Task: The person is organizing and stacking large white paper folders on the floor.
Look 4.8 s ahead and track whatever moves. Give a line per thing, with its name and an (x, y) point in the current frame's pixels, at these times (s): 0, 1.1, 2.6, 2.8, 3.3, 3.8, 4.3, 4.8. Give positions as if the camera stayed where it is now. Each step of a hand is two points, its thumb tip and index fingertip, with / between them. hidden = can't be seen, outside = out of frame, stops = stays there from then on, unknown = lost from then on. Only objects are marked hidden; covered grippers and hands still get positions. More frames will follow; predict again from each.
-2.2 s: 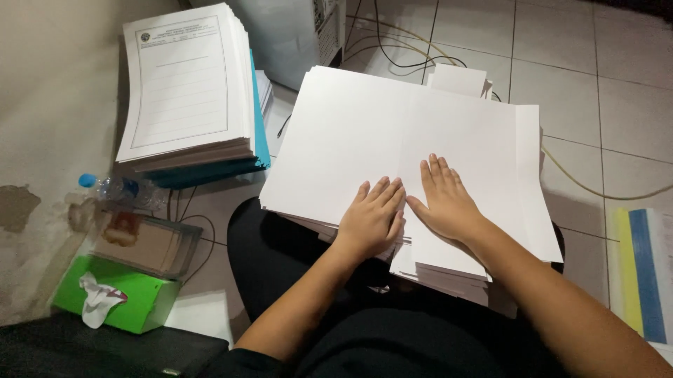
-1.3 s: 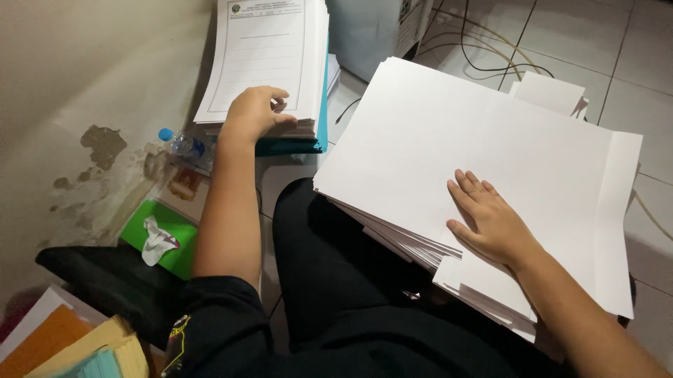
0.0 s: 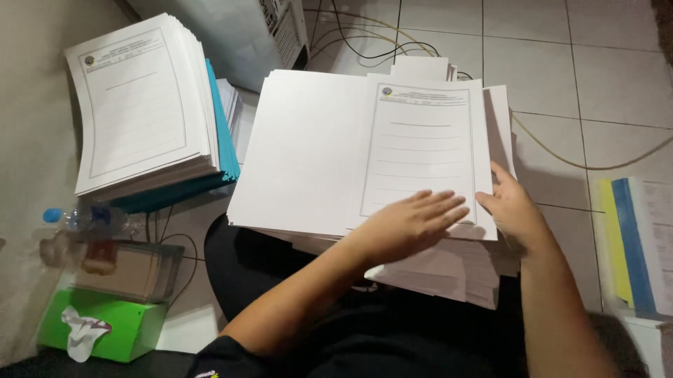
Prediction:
white paper folder with printed cover: (423, 152) (427, 163) (382, 158) (376, 154) (376, 154) (379, 159) stops
left hand: (439, 230)/(462, 209) (380, 180)/(376, 146) (347, 146)/(341, 123) (350, 153)/(346, 130) (343, 150)/(342, 129) (367, 158)/(358, 131) (392, 144)/(375, 138) (382, 147)/(370, 135)
right hand: (473, 197)/(479, 157) (489, 200)/(507, 166) (362, 195)/(360, 159) (362, 177)/(365, 148) (346, 120)/(363, 96) (388, 221)/(391, 191) (475, 236)/(465, 199) (503, 208)/(505, 189)

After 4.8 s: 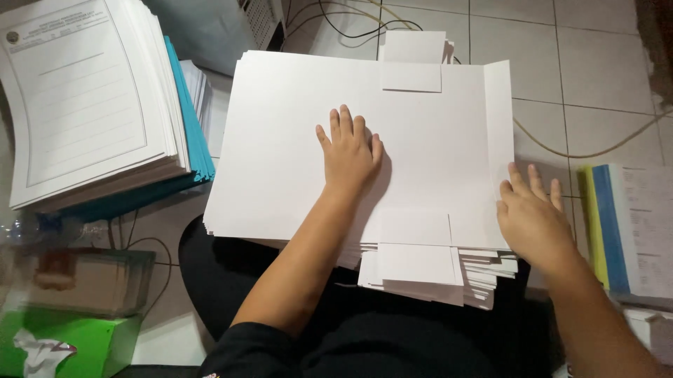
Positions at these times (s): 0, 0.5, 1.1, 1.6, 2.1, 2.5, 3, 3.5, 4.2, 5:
white paper folder with printed cover: (368, 152) (377, 155) (372, 150) (370, 150) (374, 147) (379, 147) (373, 146) (377, 146) (374, 151) (382, 152)
left hand: (374, 138)/(360, 124) (376, 139)/(363, 116) (373, 136)/(364, 114) (373, 137)/(369, 110) (372, 138)/(368, 109) (372, 135)/(362, 104) (377, 135)/(367, 107) (393, 126)/(378, 97) (384, 137)/(376, 110) (355, 205)/(343, 171)
right hand: (500, 202)/(501, 181) (451, 99)/(467, 80) (434, 248)/(441, 183) (387, 212)/(399, 167) (383, 89)/(407, 65) (384, 90)/(403, 64) (450, 137)/(484, 117) (450, 137)/(482, 116) (449, 138)/(480, 120) (352, 160)/(356, 129)

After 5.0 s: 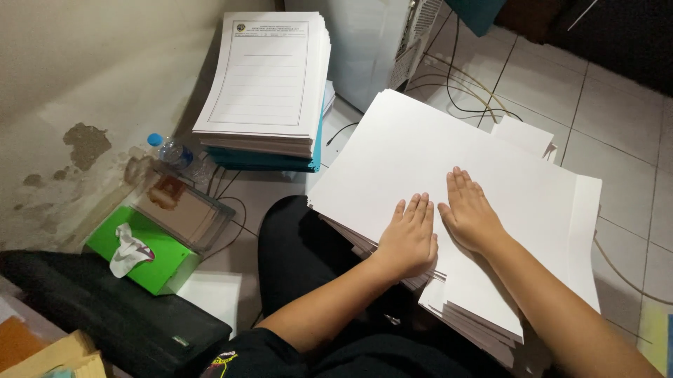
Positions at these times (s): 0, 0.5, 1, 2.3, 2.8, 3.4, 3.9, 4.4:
white paper folder with printed cover: (260, 76) (260, 76) (260, 76) (260, 76) (263, 78) (262, 78) (286, 102) (447, 122)
left hand: (432, 237)/(431, 206) (398, 204)/(406, 191) (321, 139)/(310, 128) (309, 128)/(304, 126) (305, 135)/(299, 126) (298, 131)/(297, 130) (323, 173)/(325, 140) (481, 234)/(499, 217)
right hand: (440, 201)/(450, 178) (415, 200)/(435, 179) (416, 201)/(431, 180) (418, 201)/(431, 180) (418, 200)/(431, 179) (418, 201)/(432, 179) (420, 199)/(433, 179) (502, 201)/(468, 190)

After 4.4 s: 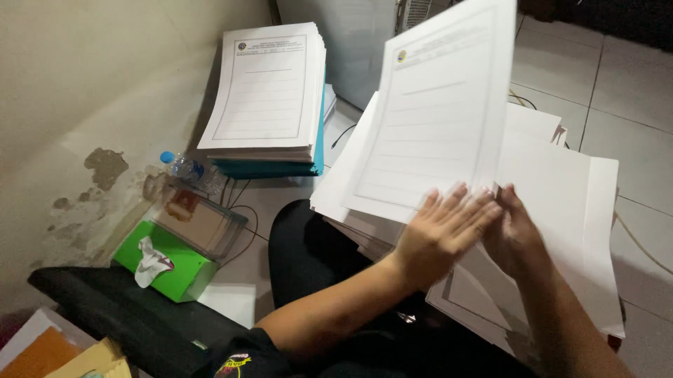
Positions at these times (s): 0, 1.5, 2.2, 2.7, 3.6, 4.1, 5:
white paper folder with printed cover: (433, 116) (515, 216) (521, 213) (520, 211) (461, 194) (462, 203) (466, 201)
left hand: (477, 225)/(493, 206) (455, 214)/(460, 184) (455, 216)/(459, 187) (455, 213)/(460, 188) (355, 143)/(370, 139) (471, 180)/(475, 163) (471, 182)/(477, 167)
right hand: (498, 190)/(464, 181) (577, 266)/(601, 240) (583, 263)/(608, 228) (605, 243)/(599, 221) (435, 234)/(438, 210) (434, 244)/(436, 217) (551, 285)/(549, 250)

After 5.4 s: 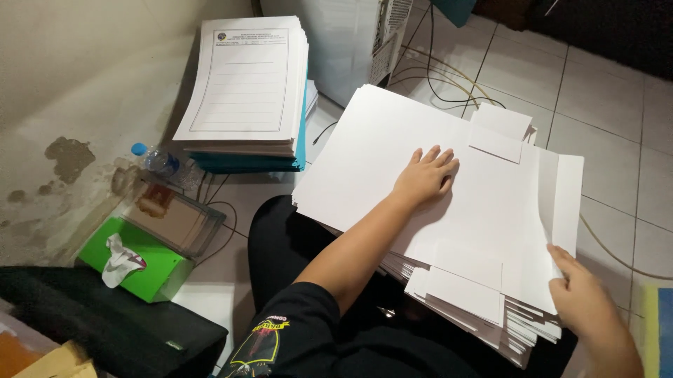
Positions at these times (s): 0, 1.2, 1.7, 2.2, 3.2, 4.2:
right hand: (566, 283)/(553, 247) (523, 166)/(547, 155) (502, 223)/(524, 194) (502, 269)/(495, 251) (467, 285)/(481, 293) (462, 154)/(490, 142)

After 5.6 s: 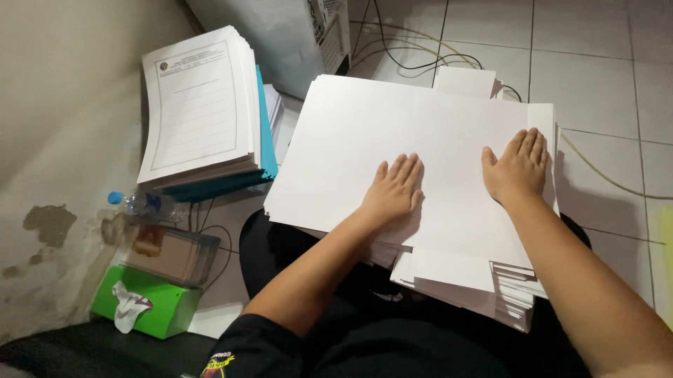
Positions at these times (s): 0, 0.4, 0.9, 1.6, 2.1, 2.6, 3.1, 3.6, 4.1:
white paper folder with printed cover: (192, 107) (192, 107) (192, 107) (192, 107) (201, 120) (458, 177) (465, 178) (462, 173) (468, 163)
left hand: (421, 191)/(418, 164) (422, 112)/(418, 93) (405, 194)/(406, 168) (225, 158)/(222, 148) (236, 124)/(238, 116) (454, 220)/(452, 203) (402, 174)/(406, 156) (406, 181)/(406, 156) (398, 171)/(403, 158)
right hand: (487, 149)/(523, 137) (487, 150)/(522, 138) (455, 157)/(484, 135) (372, 205)/(371, 171) (378, 192)/(372, 170) (508, 225)/(519, 191) (517, 229)/(537, 187) (518, 226)/(541, 180) (499, 177)/(487, 159)

